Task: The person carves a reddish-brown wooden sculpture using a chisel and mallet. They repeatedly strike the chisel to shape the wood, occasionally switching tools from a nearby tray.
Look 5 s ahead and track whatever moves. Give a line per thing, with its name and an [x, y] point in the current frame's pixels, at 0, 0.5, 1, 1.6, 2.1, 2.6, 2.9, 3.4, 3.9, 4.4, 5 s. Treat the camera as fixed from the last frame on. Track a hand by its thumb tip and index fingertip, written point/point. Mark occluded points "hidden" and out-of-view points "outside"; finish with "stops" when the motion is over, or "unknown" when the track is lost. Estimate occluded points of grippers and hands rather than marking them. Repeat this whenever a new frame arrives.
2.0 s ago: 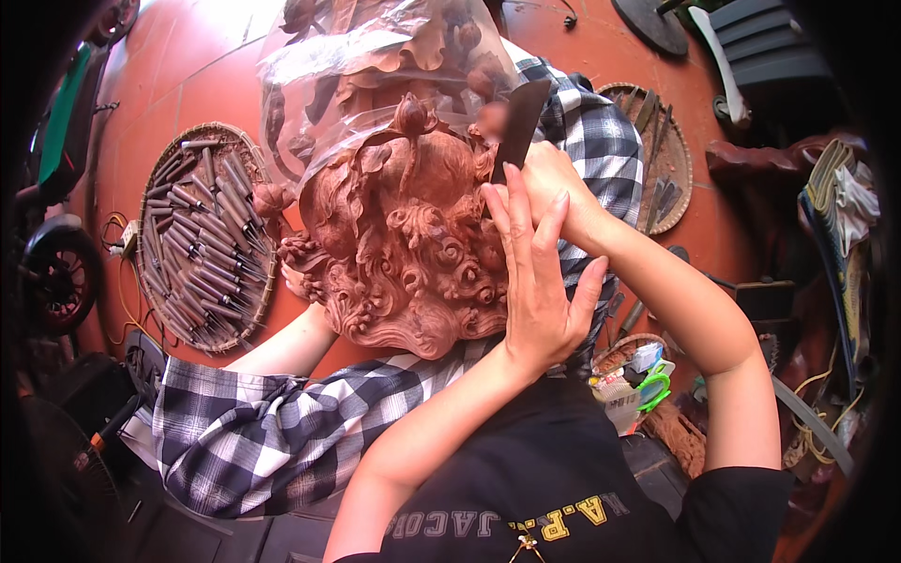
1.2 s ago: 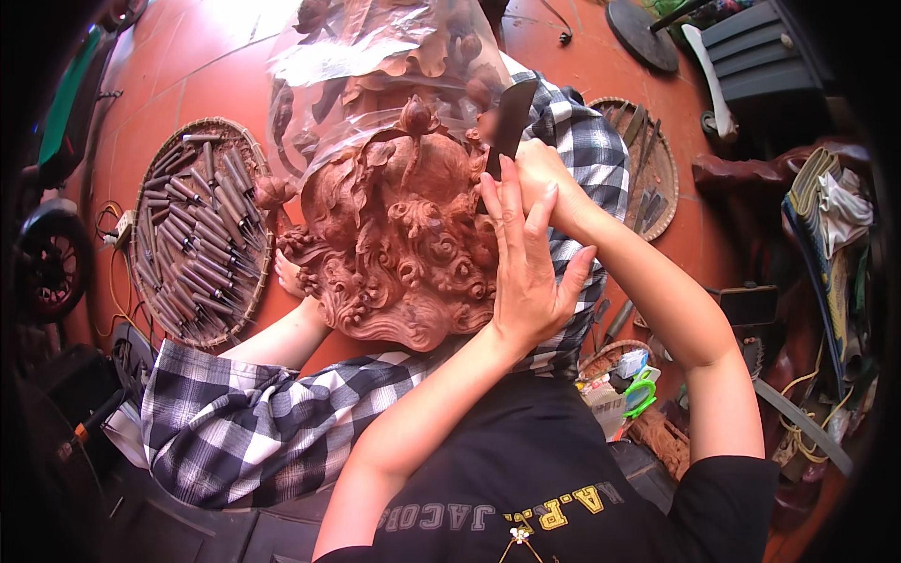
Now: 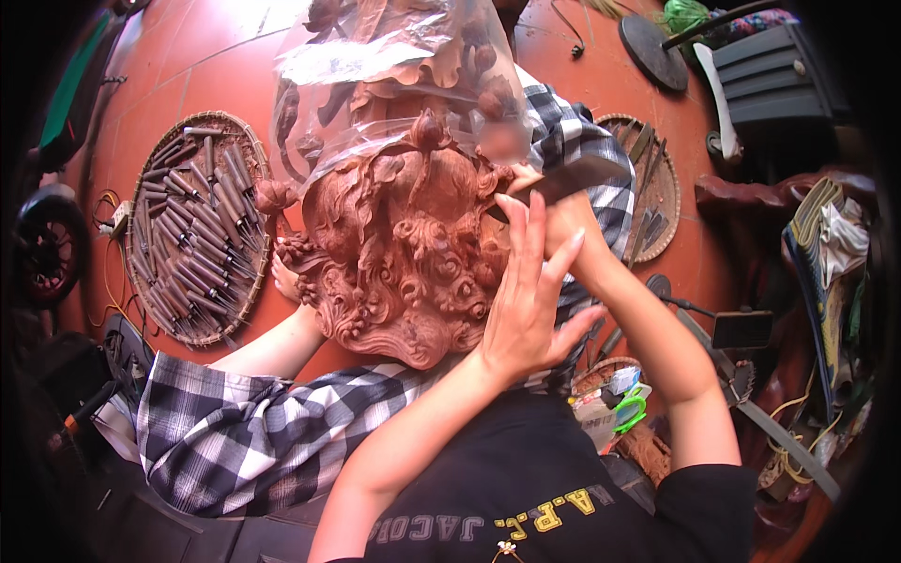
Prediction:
long pointed steel scraping blade: [566, 180] [601, 243] [538, 218] [537, 174] [518, 142] [544, 161] [544, 182] [562, 172] [558, 196] [559, 167] [570, 181]
left hand: [598, 308]/[579, 232] [553, 336]/[502, 253] [550, 315]/[494, 256] [552, 284]/[508, 226] [547, 267]/[508, 219] [543, 272]/[502, 218] [539, 281]/[497, 223] [546, 277]/[493, 209] [543, 294]/[486, 224] [548, 277]/[488, 206] [547, 282]/[496, 208]
right hand: [505, 207]/[511, 189] [531, 233]/[542, 233] [495, 236]/[494, 213] [486, 204]/[497, 195] [481, 198]/[492, 193] [481, 201]/[501, 196] [481, 211]/[498, 207] [491, 203]/[503, 194] [489, 216]/[495, 195] [492, 201]/[502, 193] [501, 206]/[508, 198]

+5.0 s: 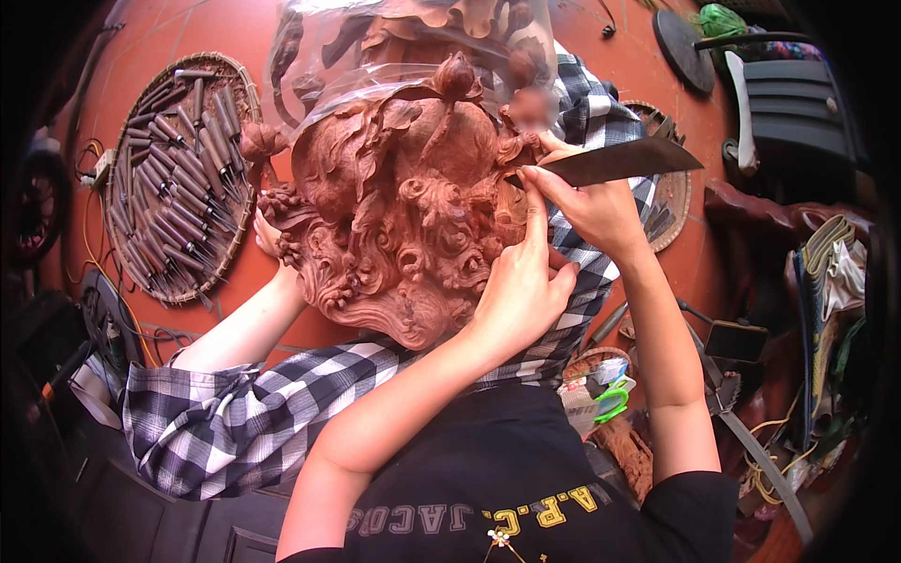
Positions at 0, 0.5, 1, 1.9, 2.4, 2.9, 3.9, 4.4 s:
long pointed steel scraping blade: [608, 162] [638, 207] [580, 179] [571, 149] [565, 152] [575, 163] [616, 170] [574, 145]
left hand: [565, 266]/[521, 177] [606, 349]/[626, 285] [620, 302]/[611, 207] [623, 273]/[589, 175] [610, 266]/[570, 171] [616, 275]/[574, 179] [622, 273]/[601, 169] [616, 275]/[592, 180]
right hand: [529, 175]/[536, 168] [560, 206]/[567, 208] [531, 206]/[537, 179] [517, 187]/[532, 163] [508, 201]/[525, 152] [519, 191]/[536, 138] [539, 192]/[540, 147] [518, 192]/[541, 172]

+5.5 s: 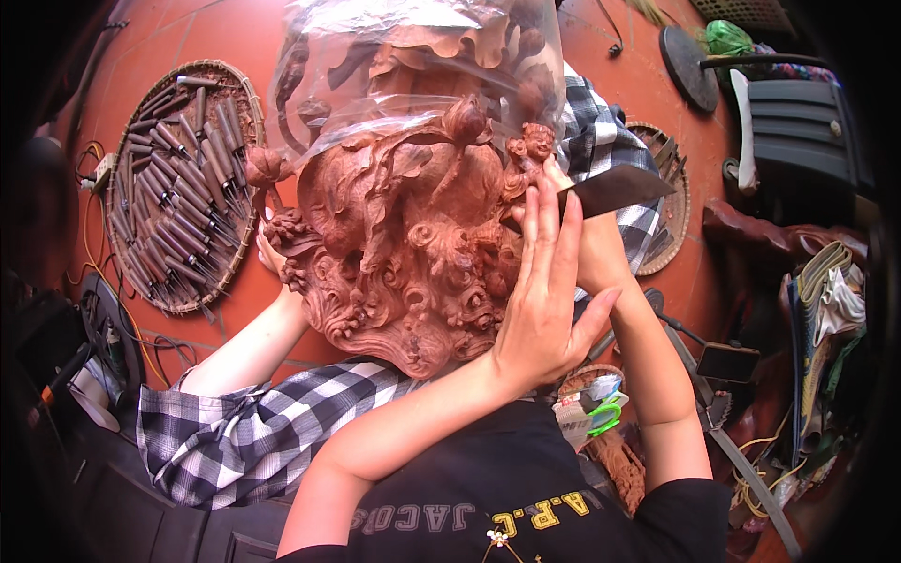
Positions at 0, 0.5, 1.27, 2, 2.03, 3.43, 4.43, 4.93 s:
long pointed steel scraping blade: [598, 193] [617, 302] [600, 253] [605, 269] [612, 259] [635, 255] [623, 282] [625, 286]
left hand: [611, 289]/[566, 194] [601, 389]/[599, 282] [594, 343]/[563, 242] [586, 349]/[545, 241] [592, 343]/[551, 233] [560, 380]/[571, 338] [539, 361]/[555, 339] [551, 357]/[566, 335]
right hand: [528, 216]/[545, 162] [559, 246]/[577, 253] [518, 248]/[539, 236] [520, 244]/[541, 243] [522, 240]/[543, 240] [567, 249]/[573, 237] [569, 262]/[570, 243] [565, 272]/[578, 255]

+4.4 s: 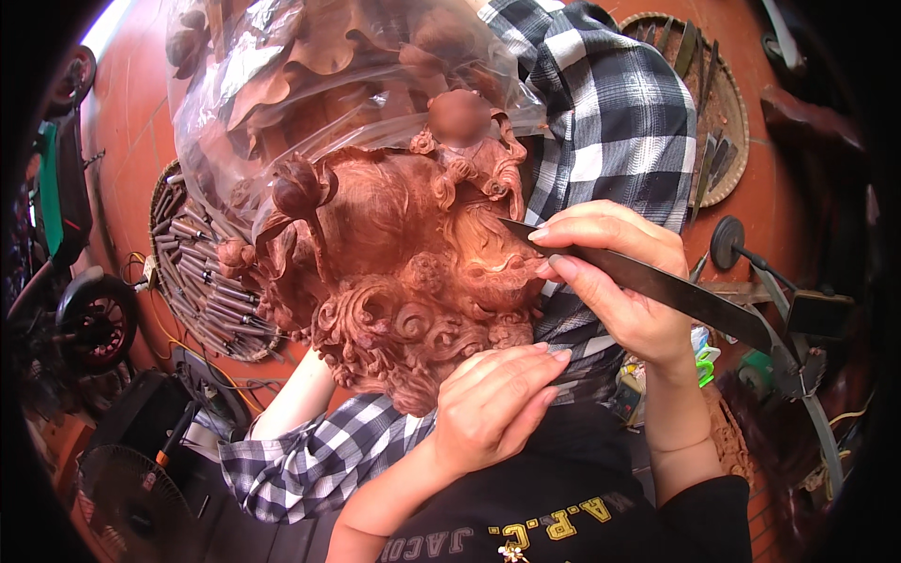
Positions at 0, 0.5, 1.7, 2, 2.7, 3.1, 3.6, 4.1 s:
long pointed steel scraping blade: [641, 279] [643, 286] [599, 243] [629, 244] [628, 222] [624, 235] [624, 236] [604, 268]
left hand: [550, 384]/[563, 358] [563, 378]/[575, 354] [546, 350]/[547, 325] [594, 385]/[528, 278] [615, 345]/[527, 223] [606, 347]/[522, 226] unknown
right hand: [554, 264]/[546, 240] [550, 281]/[563, 253] [499, 216]/[506, 206] [509, 218]/[522, 209] [496, 202]/[515, 197] [497, 212]/[516, 206] [502, 225]/[524, 218] [493, 237]/[522, 228]

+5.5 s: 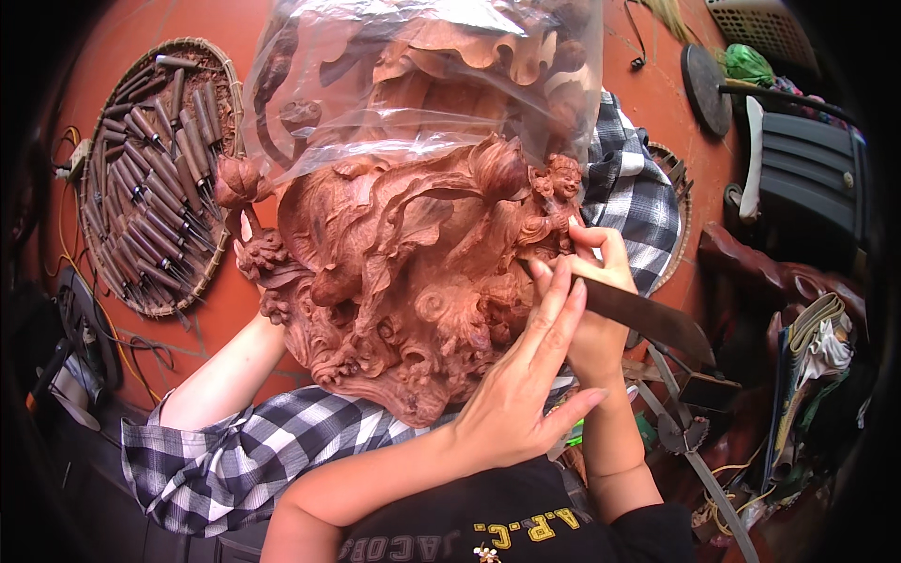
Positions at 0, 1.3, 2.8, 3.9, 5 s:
long pointed steel scraping blade: [624, 307] [647, 314] [616, 247] hidden hidden
short rounded steel scraping blade: hidden hidden [592, 247] [652, 300] [573, 242]
left hand: [602, 401]/[578, 280] [564, 421]/[587, 365] [516, 337]/[544, 302] [543, 360]/[572, 338] [555, 357]/[534, 287]
right hand: [532, 268]/[549, 274] [562, 313]/[572, 296] [595, 257]/[598, 262] [633, 295]/[618, 275] [536, 259]/[541, 249]

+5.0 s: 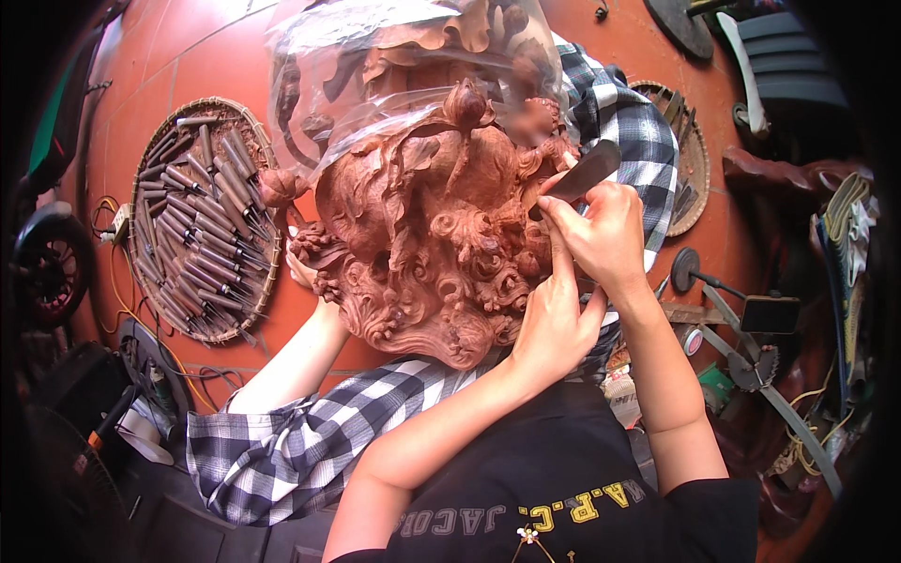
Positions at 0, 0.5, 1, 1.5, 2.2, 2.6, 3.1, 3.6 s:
short rounded steel scraping blade: [579, 176] [577, 175] [589, 186] [682, 209] [670, 227] [668, 221] [674, 220] [647, 204]
left hand: [595, 291]/[558, 229] [588, 289]/[541, 207] [585, 291]/[540, 209] [591, 314]/[581, 247] [572, 324]/[581, 289] [577, 332]/[586, 293] [578, 334]/[586, 298] [560, 327]/[569, 294]
right hand: [548, 199]/[552, 191] [551, 200]/[553, 191] [548, 201]/[548, 192] [646, 197]/[646, 179] [665, 218]/[654, 199] [666, 209]/[652, 192] [681, 211]/[661, 193] [632, 214]/[634, 216]

